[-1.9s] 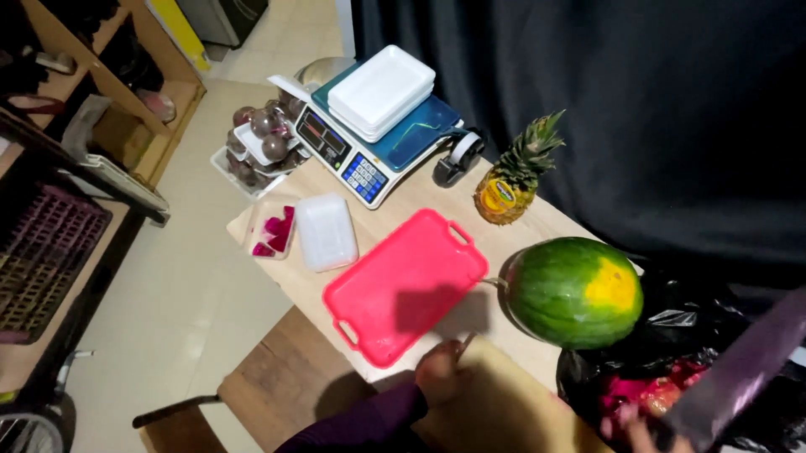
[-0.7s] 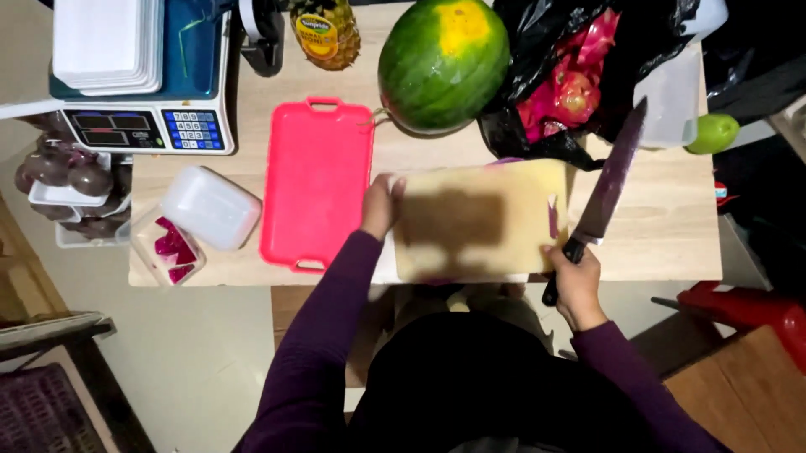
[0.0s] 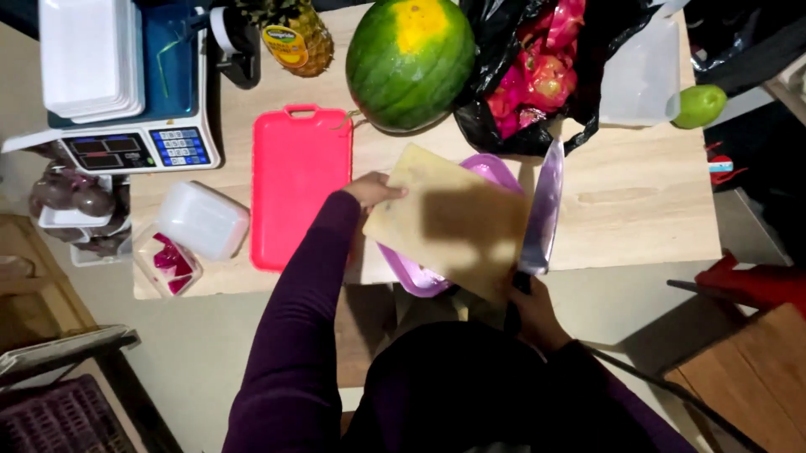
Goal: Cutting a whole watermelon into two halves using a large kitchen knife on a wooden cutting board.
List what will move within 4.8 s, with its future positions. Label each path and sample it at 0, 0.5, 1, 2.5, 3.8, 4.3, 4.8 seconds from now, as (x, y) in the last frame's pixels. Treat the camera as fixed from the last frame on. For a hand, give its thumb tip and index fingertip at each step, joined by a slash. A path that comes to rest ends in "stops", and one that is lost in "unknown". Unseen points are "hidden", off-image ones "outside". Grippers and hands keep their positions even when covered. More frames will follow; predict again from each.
large kitchen knife with black handle: (539, 230) (550, 191) (557, 222) (546, 189) hidden hidden outside
watermelon with yellow patch: (411, 60) (411, 60) (411, 60) (411, 60) (394, 50) (410, 64) (417, 94)
purple plastic tray: (451, 226) (450, 224) (455, 222) (485, 210) stops
left hand: (406, 191)/(397, 191) (386, 212)/(381, 211) (408, 225)/(388, 185) (454, 283)/(463, 235) (333, 50)/(342, 66) (343, 77)/(360, 79) (310, 90)/(345, 83)
right hand: (501, 286)/(509, 285) (503, 246)/(515, 246) (506, 265)/(514, 268) (517, 241)/(526, 239) unknown

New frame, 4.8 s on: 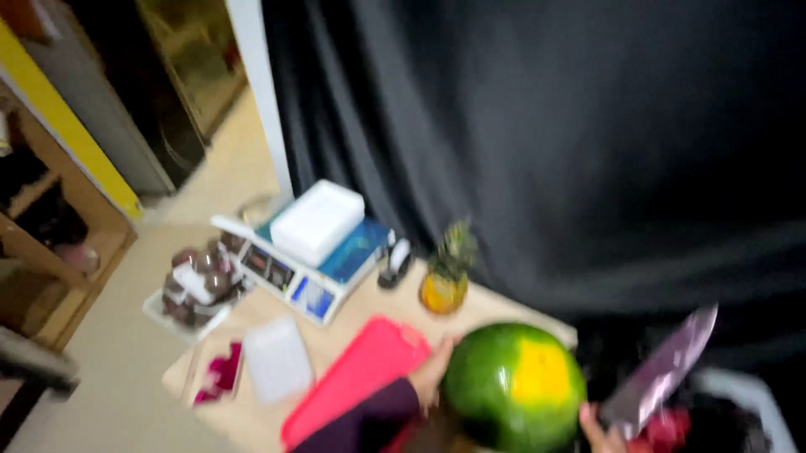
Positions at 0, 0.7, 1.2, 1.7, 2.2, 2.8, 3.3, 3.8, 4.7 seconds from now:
large kitchen knife with black handle: (652, 380) outside outside outside outside outside outside outside outside
watermelon with yellow patch: (514, 388) outside outside outside outside outside outside outside outside
left hand: (451, 339)/(476, 350) outside outside outside outside outside/(526, 449) outside/(525, 451) outside outside
right hand: outside/(587, 419) outside outside outside outside outside outside outside outside

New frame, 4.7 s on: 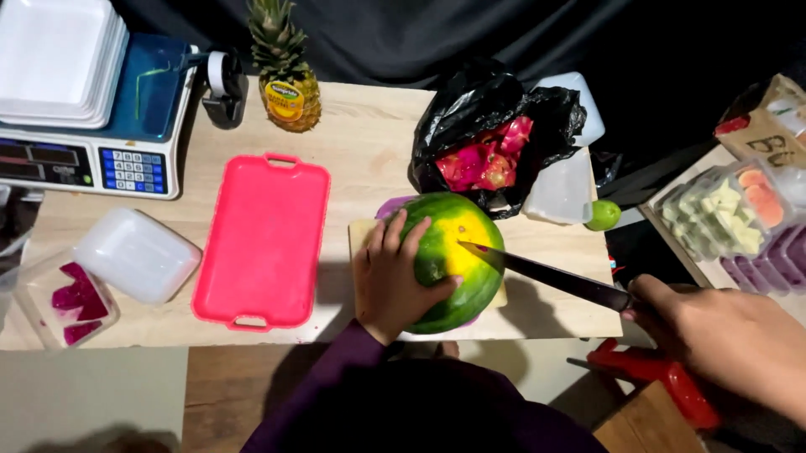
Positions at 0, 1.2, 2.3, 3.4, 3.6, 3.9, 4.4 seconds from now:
large kitchen knife with black handle: (567, 282) hidden (531, 277) (500, 304) (506, 297) (502, 284) (504, 293)
watermelon with yellow patch: (438, 262) (429, 254) (430, 257) (465, 254) (472, 261) (465, 261) (462, 257)
left hand: (457, 282)/(425, 223) (459, 292)/(428, 212) (467, 301)/(427, 225) (475, 310)/(442, 234) (481, 305)/(444, 230) (458, 236)/(430, 217) (464, 238)/(416, 200)

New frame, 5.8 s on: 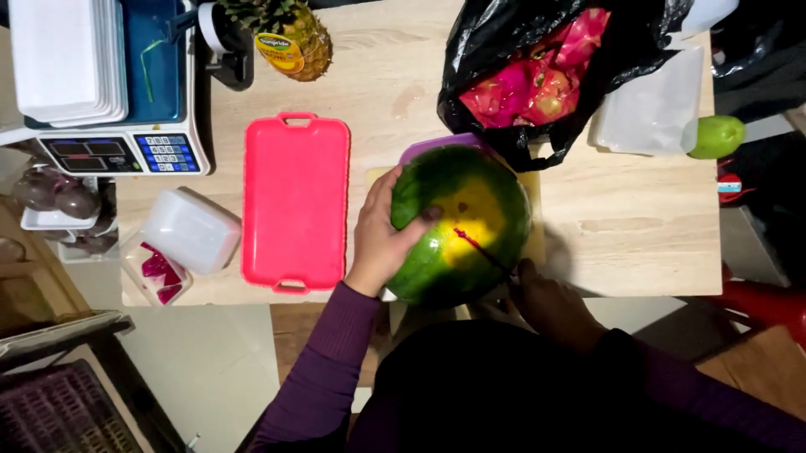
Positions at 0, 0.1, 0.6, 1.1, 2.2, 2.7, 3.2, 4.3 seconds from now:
large kitchen knife with black handle: (506, 272) (506, 273) (479, 260) (479, 257) (565, 242) (550, 243) (535, 245) hidden
watermelon with yellow patch: (457, 225) (455, 224) (429, 216) (425, 213) (493, 206) (480, 211) (465, 219) (477, 215)
left hand: (441, 213)/(401, 165) (437, 210)/(398, 165) (383, 190)/(367, 160) (355, 179)/(376, 173) (406, 195)/(449, 196) (421, 198)/(403, 173) (486, 261)/(440, 184) (202, 285)/(208, 282)
right hand: (509, 287)/(522, 280) (508, 288)/(521, 280) (500, 309)/(499, 276) (474, 269)/(484, 256) (574, 268)/(566, 225) (551, 264)/(559, 239) (548, 267)/(551, 240) unknown

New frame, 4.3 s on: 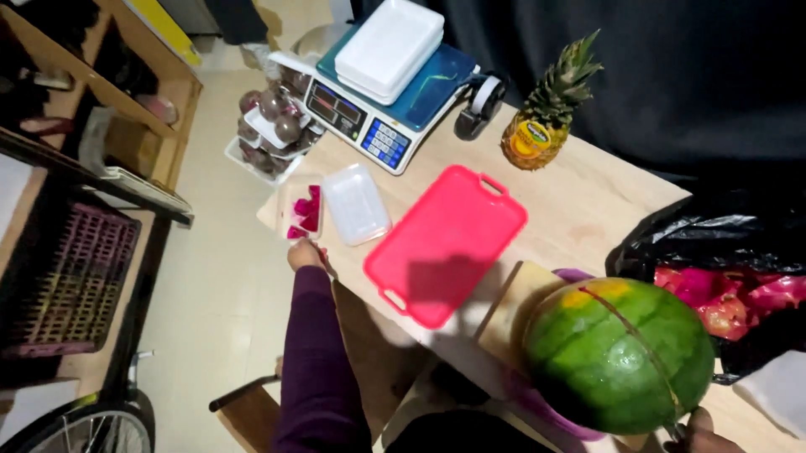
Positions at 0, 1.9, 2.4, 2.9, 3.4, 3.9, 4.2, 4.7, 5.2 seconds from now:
large kitchen knife with black handle: hidden hidden hidden hidden outside (666, 450) (675, 448) (635, 429) (606, 415)
watermelon with yellow patch: (618, 356) (618, 356) (618, 356) (618, 356) (618, 356) (614, 370) (600, 366) (589, 368) (571, 342)
clear container of dragon fruit pieces: (300, 211) (224, 266) (219, 276) (219, 284) (188, 288) hidden hidden hidden hidden
left hand: (306, 242)/(310, 242) (231, 291)/(240, 291) (223, 303)/(230, 304) (228, 313)/(223, 318) (229, 307)/(217, 308) (679, 428)/(681, 340) (678, 431)/(707, 372) (664, 425)/(690, 371) (615, 357)/(641, 308)

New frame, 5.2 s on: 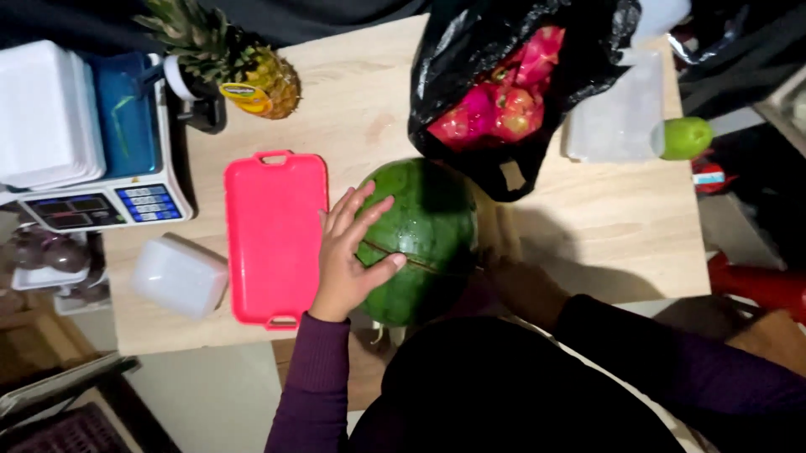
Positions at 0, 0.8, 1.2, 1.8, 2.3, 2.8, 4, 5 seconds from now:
large kitchen knife with black handle: (481, 268) (460, 261) (457, 262) (453, 256) (458, 260) (459, 264) (478, 284) (565, 243)
watermelon with yellow patch: (409, 243) (382, 228) (381, 227) (380, 222) (381, 220) (378, 218) (389, 215) (410, 220)
left hand: (403, 257)/(391, 202) (422, 250)/(382, 190) (416, 251)/(378, 191) (416, 252)/(378, 192) (415, 252)/(379, 191) (415, 252)/(379, 191) (440, 254)/(417, 190) (461, 286)/(455, 218)
right hand: (499, 282)/(491, 259) (474, 265)/(475, 256) (479, 264)/(479, 257) (474, 261)/(474, 256) (484, 260)/(480, 261) (484, 272)/(484, 270) (522, 334)/(518, 304) (561, 264)/(579, 236)

